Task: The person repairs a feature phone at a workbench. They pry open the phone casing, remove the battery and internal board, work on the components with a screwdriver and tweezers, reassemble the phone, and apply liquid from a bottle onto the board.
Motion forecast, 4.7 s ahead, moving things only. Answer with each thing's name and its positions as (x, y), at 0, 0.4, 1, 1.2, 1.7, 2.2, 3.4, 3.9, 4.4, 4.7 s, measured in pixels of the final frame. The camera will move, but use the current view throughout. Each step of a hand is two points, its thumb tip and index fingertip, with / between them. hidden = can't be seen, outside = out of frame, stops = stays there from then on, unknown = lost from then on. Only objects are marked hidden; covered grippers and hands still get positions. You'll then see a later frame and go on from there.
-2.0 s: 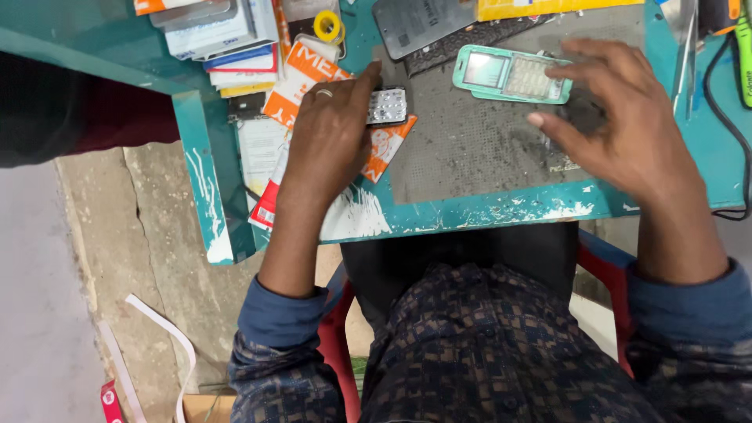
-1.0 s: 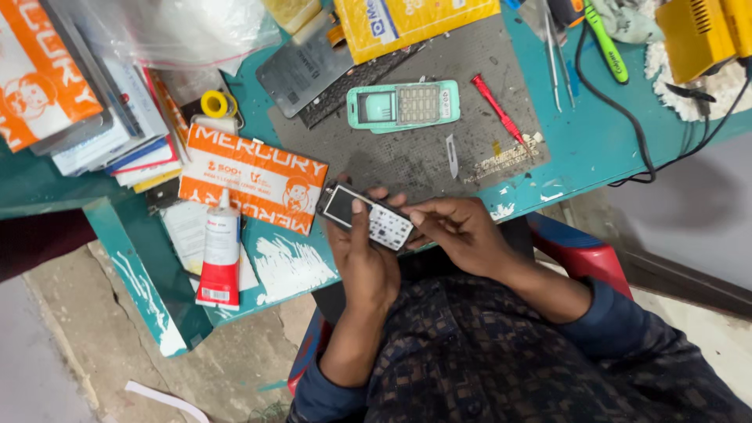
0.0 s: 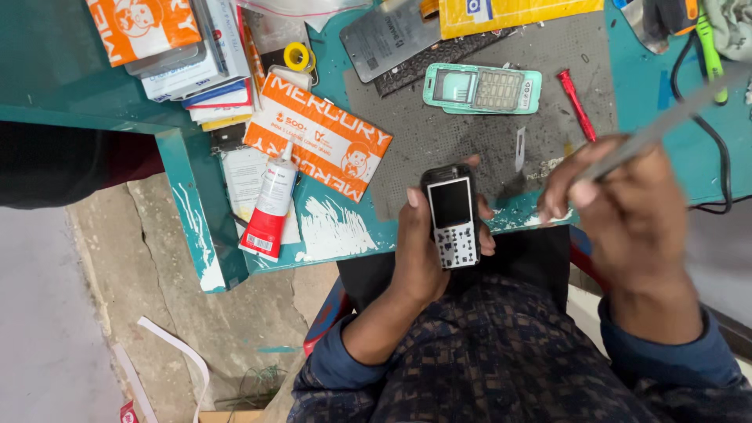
black feature phone body with white keypad board: (452, 217) (448, 206) (436, 207) (437, 208) (435, 206) (422, 207) (451, 234) (456, 243) stops
long metal tweezers: (652, 132) (462, 205) hidden hidden hidden (573, 179) (626, 147) (606, 200) (602, 221) (598, 219)
left hand: (408, 190)/(471, 162) (404, 182)/(462, 161) (393, 176)/(453, 154) (393, 177)/(452, 153) (392, 176)/(449, 154) (390, 172)/(440, 180) (484, 295)/(455, 181) (454, 220)/(471, 207) (471, 231)/(475, 208) (474, 230)/(476, 208)
right hand: (561, 184)/(571, 157) (459, 221)/(462, 161) (501, 349)/(527, 331) (525, 362)/(528, 328) (532, 352)/(523, 322) (531, 204)/(538, 173) (592, 168)/(610, 149) (558, 200)/(574, 188) (536, 213)/(548, 205) (531, 213)/(551, 201)

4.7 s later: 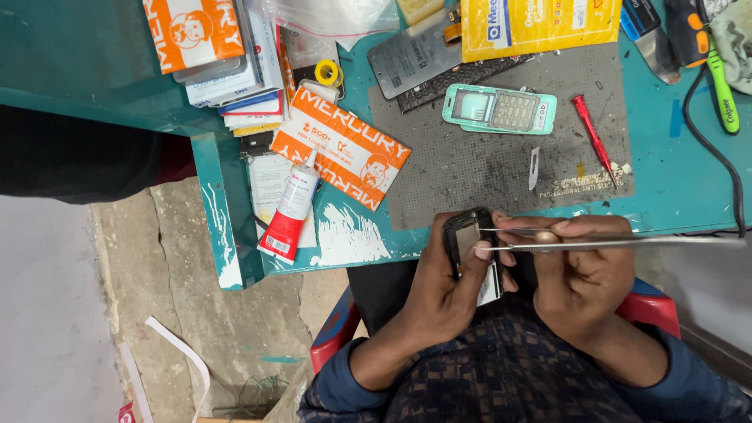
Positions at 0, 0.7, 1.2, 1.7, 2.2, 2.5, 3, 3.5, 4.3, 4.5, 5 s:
black feature phone body with white keypad board: (474, 257) (480, 267) (483, 276) (479, 280) (470, 274) (469, 266) (469, 265) (469, 265) (485, 278) (489, 280) (503, 296)
long metal tweezers: (613, 242) (626, 234) (622, 178) (625, 190) (617, 349) (631, 253) (537, 284) (521, 284) (473, 308) (484, 326) (512, 352)
left hand: (489, 246)/(491, 225) (495, 257)/(499, 229) (501, 266)/(504, 238) (495, 266)/(504, 241) (462, 225)/(498, 229) (468, 227)/(498, 217) (442, 295)/(490, 212) (465, 305)/(487, 210) (444, 234)/(512, 239) (453, 233)/(517, 246) (477, 233)/(539, 265)
right hand: (545, 233)/(566, 222) (564, 225)/(583, 219) (562, 217)/(564, 195) (556, 220)/(560, 206) (524, 301)/(542, 290) (565, 255)/(610, 245) (486, 261)/(493, 236) (497, 259)/(488, 237) (500, 301)/(497, 269) (511, 298)/(500, 280) (515, 317)/(518, 303)

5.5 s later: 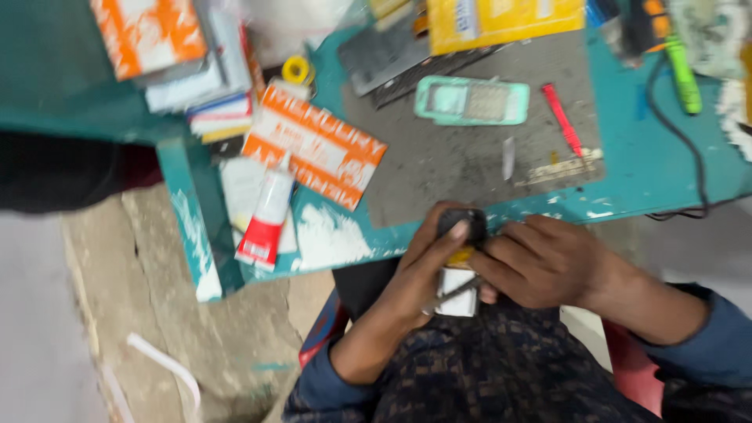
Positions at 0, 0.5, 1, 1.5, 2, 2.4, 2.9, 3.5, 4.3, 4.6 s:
black feature phone body with white keypad board: (459, 261) (450, 245) (459, 256) (449, 253) (447, 256) (453, 254) (445, 242) (440, 259) (460, 259) (466, 263)
long metal tweezers: (458, 290) (435, 264) (464, 313) (542, 149) (610, 190) (591, 234) (564, 156) (592, 151) (593, 261) (588, 161)
left hand: (453, 226)/(474, 217) (427, 218)/(453, 214) (452, 226)/(480, 217) (459, 242)/(470, 199) (457, 243)/(470, 203) (461, 239)/(470, 204) (456, 224)/(468, 202) (452, 245)/(466, 220) (473, 259)/(482, 220) (480, 260)/(488, 233)
right hand: (486, 263)/(480, 246) (465, 260)/(452, 239) (474, 283)/(466, 271) (561, 191)/(549, 157) (566, 201)/(599, 173) (529, 236)/(534, 223) (527, 184)/(537, 157) (543, 177)/(569, 142) (515, 243)/(531, 228) (531, 210)/(531, 184)

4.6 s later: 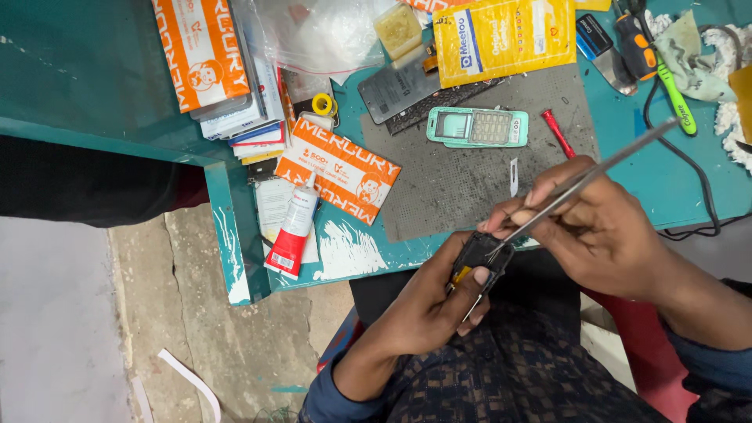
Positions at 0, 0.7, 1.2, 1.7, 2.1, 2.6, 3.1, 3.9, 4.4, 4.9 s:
black feature phone body with white keypad board: (475, 276) (478, 278) (454, 255) (456, 256) (460, 257) (457, 259) (455, 255) (453, 254) (446, 232) (460, 242)
long metal tweezers: (584, 180) (616, 188) (607, 159) (604, 240) (574, 300) (601, 249) (587, 293) (605, 245) (516, 276) (497, 273)
left hand: (487, 273)/(496, 249) (486, 275)/(504, 249) (439, 227)/(472, 196) (446, 227)/(480, 206) (441, 225)/(476, 205) (434, 217)/(486, 213) (434, 225)/(467, 199) (423, 216)/(472, 195) (405, 203)/(456, 181) (429, 208)/(479, 194)
right hand: (534, 226)/(532, 201) (551, 210)/(568, 186) (561, 194)/(575, 142) (535, 242)/(570, 224) (510, 285)/(514, 256) (524, 244)/(554, 230) (521, 284)/(517, 257) (533, 247)/(563, 230) (489, 306)/(519, 277) (485, 296)/(520, 271)

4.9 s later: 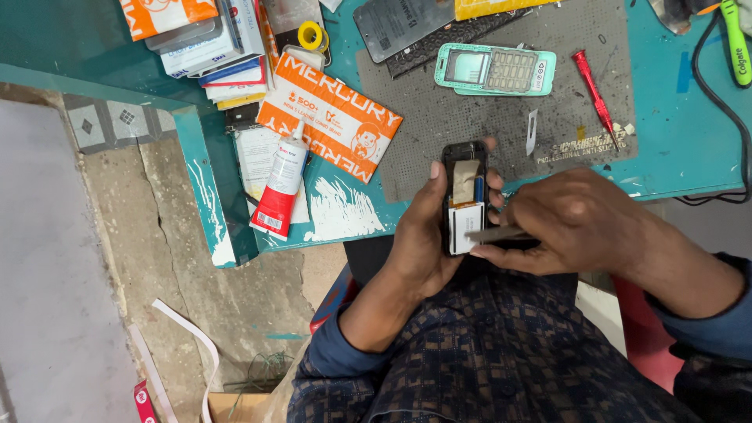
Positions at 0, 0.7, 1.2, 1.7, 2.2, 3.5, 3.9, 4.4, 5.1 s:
black feature phone body with white keypad board: (465, 199) (465, 192) (450, 195) (450, 209) (447, 191) (469, 173) (459, 166) (472, 165) (470, 162)
long metal tweezers: (503, 233) (549, 72) (652, 180) (620, 253) (526, 302) (569, 136) (543, 203) (547, 172) (576, 142)
left hand: (433, 160)/(488, 145) (432, 170)/(467, 141) (425, 239)/(388, 172) (429, 260)/(390, 188) (414, 226)/(383, 170) (443, 174)/(429, 114) (450, 165)/(419, 112) (473, 169)/(433, 111) (432, 160)/(447, 129)
right hand: (488, 256)/(528, 231) (543, 118)/(553, 127) (558, 194)/(560, 176) (523, 245)/(523, 222) (475, 254)/(506, 270) (512, 168)/(544, 175) (473, 201)/(524, 205) (490, 187)/(528, 191) (508, 175)/(543, 176)

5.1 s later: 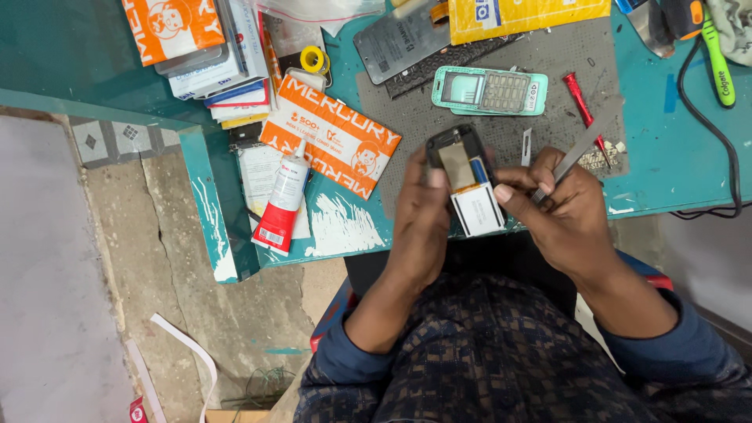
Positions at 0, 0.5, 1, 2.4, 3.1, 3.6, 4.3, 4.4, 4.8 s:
black feature phone body with white keypad board: (465, 180) (474, 203) (467, 209) (479, 232) (494, 252) (492, 255) (480, 243) (479, 244) (477, 251)
long metal tweezers: (568, 161) (530, 231) (511, 243) (517, 293) (569, 309) (567, 323) (612, 183) (618, 165) (652, 141)
left hand: (429, 178)/(443, 148) (447, 191)/(477, 152) (440, 212)/(470, 155) (481, 215)/(498, 179) (446, 227)/(514, 192) (446, 211)/(519, 199) (492, 237)/(503, 198) (492, 240)/(498, 211) (492, 251)/(497, 215)
right hand: (503, 192)/(537, 193) (482, 196)/(493, 168) (475, 200)/(487, 178) (501, 255)/(488, 235) (513, 259)/(538, 257) (523, 285)/(536, 278) (583, 222)/(595, 184) (592, 184)/(594, 151) (654, 146)/(659, 112)

